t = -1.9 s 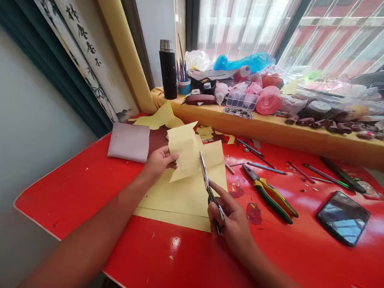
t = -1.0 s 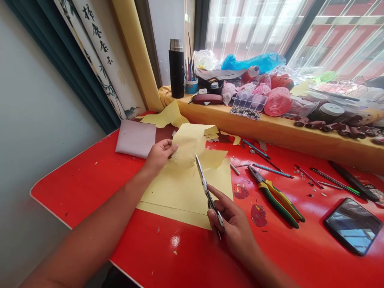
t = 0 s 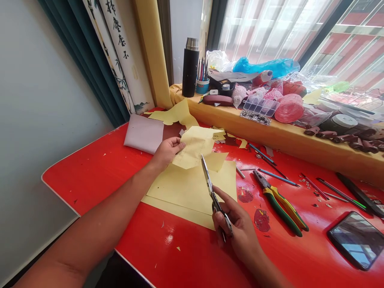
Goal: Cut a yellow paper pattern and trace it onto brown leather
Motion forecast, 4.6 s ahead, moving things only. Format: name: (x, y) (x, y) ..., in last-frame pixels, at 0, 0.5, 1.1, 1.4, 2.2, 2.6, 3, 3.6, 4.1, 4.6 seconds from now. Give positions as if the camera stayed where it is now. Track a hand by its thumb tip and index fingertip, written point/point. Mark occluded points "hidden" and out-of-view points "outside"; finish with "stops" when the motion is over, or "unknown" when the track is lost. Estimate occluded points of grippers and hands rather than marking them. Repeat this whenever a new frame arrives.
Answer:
metal scissors: (212, 194) (213, 194) (216, 192) (215, 193) (216, 192) (217, 191) (218, 190) (220, 189) (220, 189) (213, 194)
left hand: (189, 143)/(186, 144) (191, 144)/(187, 145) (194, 147)/(189, 148) (191, 145)/(187, 146) (193, 148)/(190, 148) (194, 151)/(191, 150) (196, 153)/(190, 153) (198, 157)/(192, 156) (197, 155)/(193, 155) (192, 145)/(189, 147)
right hand: (215, 207)/(210, 188) (216, 206)/(212, 187) (217, 203)/(214, 186) (215, 204)/(213, 186) (217, 202)/(215, 185) (219, 201)/(216, 185) (221, 199)/(217, 184) (223, 198)/(218, 183) (222, 197)/(217, 183) (215, 206)/(211, 187)

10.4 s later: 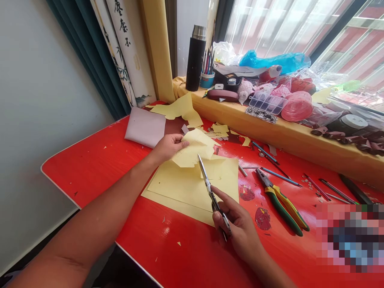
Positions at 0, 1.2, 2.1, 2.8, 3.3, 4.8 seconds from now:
metal scissors: (211, 194) (211, 194) (216, 190) (215, 192) (216, 190) (219, 189)
yellow paper pattern piece: (196, 149) (197, 148) (197, 141) (201, 134) (202, 130) (197, 138)
left hand: (194, 143)/(190, 144) (195, 142)/(191, 144) (191, 138)/(188, 140) (194, 135)/(190, 136) (196, 138)/(194, 136) (195, 142)/(190, 142)
right hand: (213, 207)/(208, 188) (213, 207)/(208, 188) (217, 204)/(213, 184) (219, 206)/(210, 185) (220, 203)/(212, 183) (222, 200)/(214, 180)

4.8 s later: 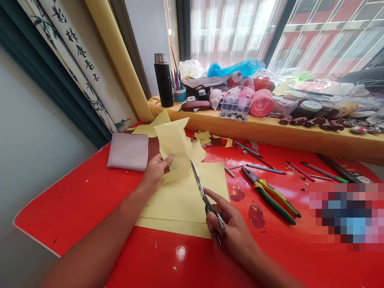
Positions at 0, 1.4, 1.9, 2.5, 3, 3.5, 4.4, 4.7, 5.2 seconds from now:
yellow paper pattern piece: (178, 150) (183, 154) (183, 157) (181, 156) (182, 155) (183, 160) stops
left hand: (175, 156)/(172, 156) (178, 160)/(179, 159) (180, 161)/(181, 160) (183, 162)/(180, 155) (183, 162)/(184, 157) (185, 164)/(187, 164) (186, 165)/(186, 167) stops

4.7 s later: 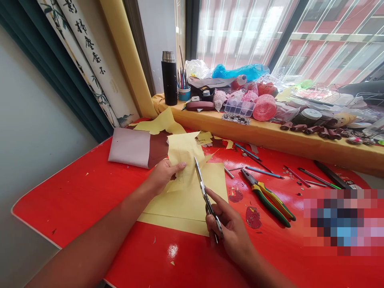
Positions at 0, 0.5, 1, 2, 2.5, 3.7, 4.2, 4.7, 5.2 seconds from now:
left hand: (189, 164)/(187, 166) (188, 164)/(187, 166) (189, 165)/(186, 169) (190, 165)/(188, 169) (190, 165)/(183, 174) (192, 169)/(186, 174) (193, 170)/(188, 175) (191, 168)/(190, 170) (182, 159)/(181, 156)

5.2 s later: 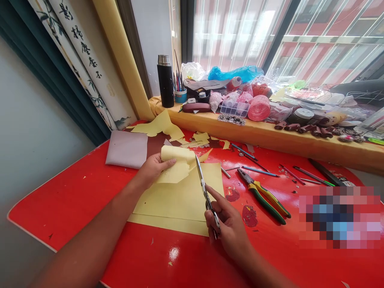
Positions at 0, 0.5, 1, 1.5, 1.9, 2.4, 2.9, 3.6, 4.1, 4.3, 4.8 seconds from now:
metal scissors: (206, 193) (217, 192) (212, 193) (215, 202) (222, 206) (229, 203) (225, 196) (200, 200) stops
yellow paper pattern piece: (179, 163) (183, 189) (185, 194) (191, 197) (201, 196) (213, 182) (198, 166) (186, 156) (187, 156) (187, 157) (188, 160)
left hand: (178, 160)/(178, 157) (179, 181)/(182, 179) (179, 187)/(184, 185) (187, 192)/(191, 191) (189, 183)/(192, 180) (191, 186)/(191, 192) (183, 163)/(183, 166) (173, 154)/(173, 154) stops
right hand: (205, 206)/(203, 186) (214, 194)/(208, 188) (208, 196)/(202, 193) (208, 196)/(206, 197) (209, 194)/(221, 208) (223, 186)/(227, 199) (222, 188)/(219, 183) (204, 214)/(196, 199) (204, 212)/(197, 192) (204, 213)/(198, 191) (205, 211)/(200, 189)

